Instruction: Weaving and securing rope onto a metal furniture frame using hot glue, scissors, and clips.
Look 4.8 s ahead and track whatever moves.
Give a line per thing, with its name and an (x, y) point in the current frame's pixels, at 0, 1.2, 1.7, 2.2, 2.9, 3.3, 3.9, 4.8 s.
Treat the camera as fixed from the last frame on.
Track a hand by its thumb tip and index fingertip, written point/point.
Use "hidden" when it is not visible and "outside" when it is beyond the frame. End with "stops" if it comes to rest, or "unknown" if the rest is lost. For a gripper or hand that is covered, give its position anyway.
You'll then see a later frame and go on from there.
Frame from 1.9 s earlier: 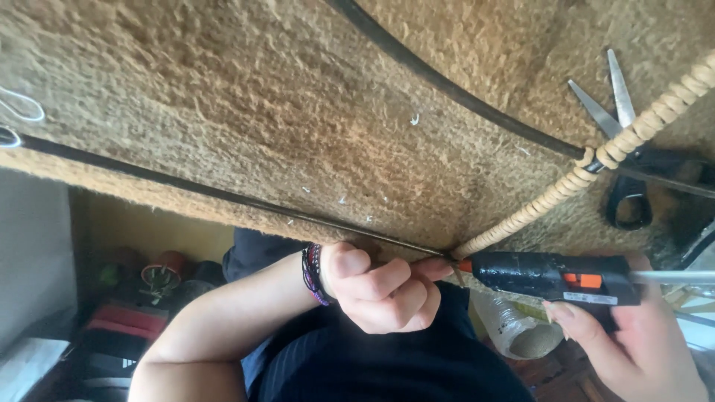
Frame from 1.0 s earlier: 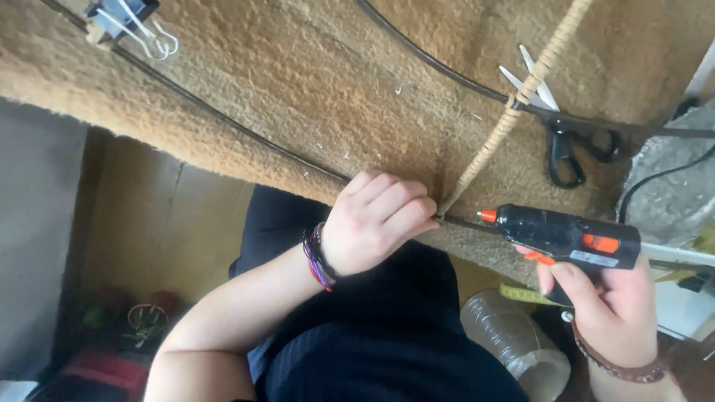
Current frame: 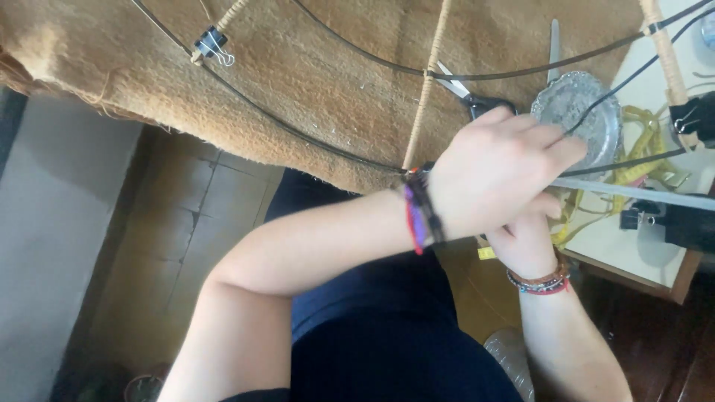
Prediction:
black and orange hot glue gun: hidden (456, 201) (495, 160) (481, 152) (463, 164) (470, 183) (468, 184) (479, 197)
left hand: (554, 210)/(561, 166) (545, 193)/(557, 197) (379, 155)/(385, 149) (386, 160)/(393, 165) (389, 156)/(389, 160) (385, 160)/(393, 163) stops
right hand: (487, 211)/(484, 200) (469, 214)/(470, 231) (497, 177)/(504, 203) (481, 166)/(487, 191) (467, 176)/(483, 197) (474, 190)/(485, 212) (471, 188)/(466, 204) (478, 203)/(478, 216)

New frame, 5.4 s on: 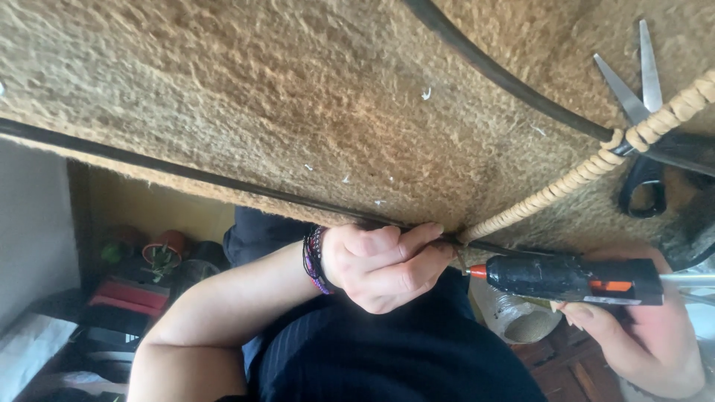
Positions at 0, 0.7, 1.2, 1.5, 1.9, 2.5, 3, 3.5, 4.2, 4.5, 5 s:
black and orange hot glue gun: (573, 279) (564, 268) (556, 263) (565, 274) (572, 278) outside outside outside stops
left hand: (432, 262)/(443, 257) (433, 262)/(442, 259) (433, 260)/(447, 255) (433, 261)/(446, 255) (439, 270)/(447, 266) (484, 301)/(446, 297) (481, 287)/(442, 292) (481, 282)/(449, 280) (450, 286)/(452, 297) (463, 288)/(452, 294) (502, 270)/(478, 234)
right hand: (568, 300)/(560, 305) (565, 292)/(550, 290) (560, 284)/(544, 282) (566, 294)/(557, 294) (562, 300)/(570, 284) outside outside (501, 314)/(481, 298) (495, 307)/(474, 277) (497, 307)/(475, 275) (491, 299)/(473, 270)

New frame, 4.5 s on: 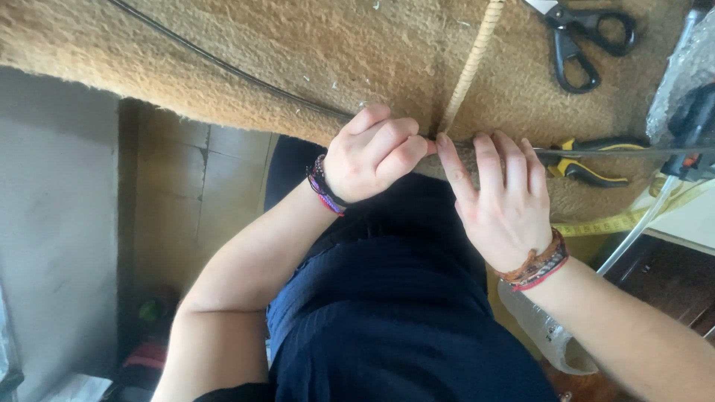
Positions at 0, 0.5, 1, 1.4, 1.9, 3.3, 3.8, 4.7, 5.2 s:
left hand: (431, 138)/(422, 142) (463, 129)/(437, 106) (461, 129)/(434, 112) (458, 126)/(435, 113) (458, 125)/(435, 113) (459, 122)/(436, 111) (459, 125)/(438, 110) (460, 120)/(436, 110) (467, 131)/(433, 111)
right hand: (470, 168)/(441, 135) (476, 191)/(442, 137) (470, 193)/(440, 138) (472, 187)/(439, 139) (472, 176)/(439, 141) (420, 206)/(425, 199) (466, 182)/(476, 193) (411, 200)/(429, 200) (412, 201)/(429, 200)

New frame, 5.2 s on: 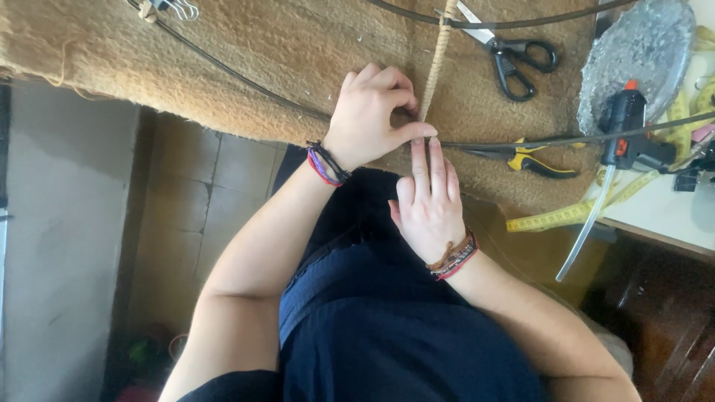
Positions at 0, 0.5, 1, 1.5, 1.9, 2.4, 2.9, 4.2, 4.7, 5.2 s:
round metal frame with rope-wrapped spokes: (446, 22) (446, 22) (446, 22) (446, 22) (446, 22) (446, 22) (446, 22) outside outside (436, 6)
left hand: (436, 129)/(409, 118) (434, 126)/(409, 119) (435, 126)/(411, 119) (435, 127)/(410, 119) (434, 126)/(410, 118) (434, 126)/(409, 118) (432, 116)/(409, 116) (270, 102)/(289, 107) (365, 133)/(353, 87) (380, 134)/(365, 89)
right hand: (399, 197)/(411, 191) (398, 198)/(412, 190) (397, 201)/(411, 190) (398, 202)/(412, 190) (398, 202)/(412, 190) (400, 204)/(411, 186) (399, 207)/(414, 187) (358, 141)/(375, 139) (432, 136)/(441, 147) (713, 188)/outside

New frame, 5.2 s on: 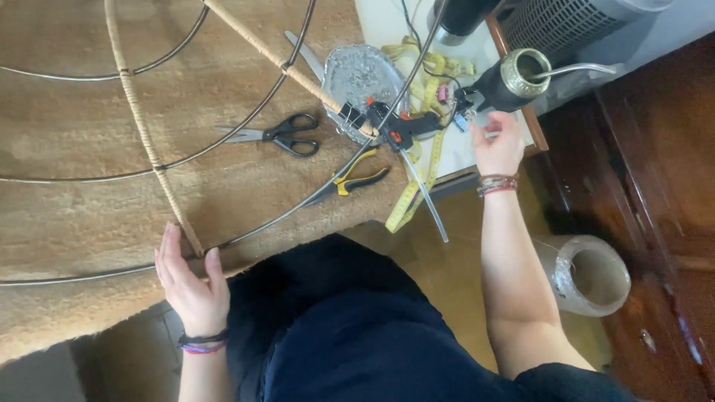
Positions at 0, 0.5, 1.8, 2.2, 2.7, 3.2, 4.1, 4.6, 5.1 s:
round metal frame with rope-wrapped spokes: (159, 169) (161, 170) (144, 171) (140, 172) (159, 162) (45, 156) (222, 152) (192, 156) (203, 155)
black binder clip: (474, 112) (480, 137) (46, 309) outside outside stops
black binder clip: (352, 115) (352, 115) (352, 115) (352, 115) (352, 115) (352, 115) (352, 115) (240, 221) hidden
left hand: (211, 249)/(175, 231) (199, 252)/(174, 235) (175, 262)/(164, 266) (163, 269)/(159, 267) (126, 316)/(131, 302) (129, 268)/(140, 251) (51, 260)/(66, 261) (227, 255)/(211, 250) (242, 246)/(228, 243)
right hand: (471, 122)/(485, 116) (472, 136)/(477, 133) (224, 227)/(214, 216) (215, 233)/(204, 212) (260, 228)/(280, 220) (168, 263)/(185, 253) (113, 267)/(108, 261) (216, 233)/(212, 216) (234, 233)/(223, 227)

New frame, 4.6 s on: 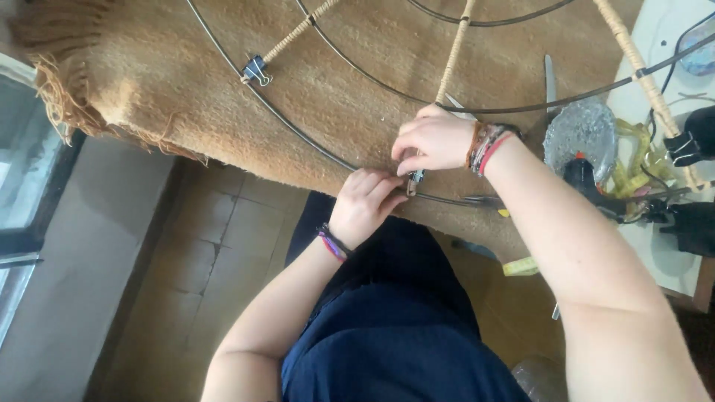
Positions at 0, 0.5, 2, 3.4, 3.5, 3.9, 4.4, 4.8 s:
round metal frame with rope-wrapped spokes: (439, 104) (438, 107) (439, 110) (431, 114) stops
black-handled scissors: (467, 116) (467, 116) (467, 116) (482, 226) (467, 215) (445, 200) (441, 199) (423, 192)
left hand: (407, 194)/(400, 183) (411, 196)/(405, 186) (417, 197)/(413, 190) (403, 192)/(403, 194) (401, 193)/(402, 193) stops
right hand: (398, 172)/(398, 157) (405, 182)/(401, 171) (525, 205)/(526, 185) (489, 264)/(499, 232) (478, 252)/(486, 231) (454, 228)/(458, 216) (448, 230)/(464, 208) (422, 224)/(447, 200)

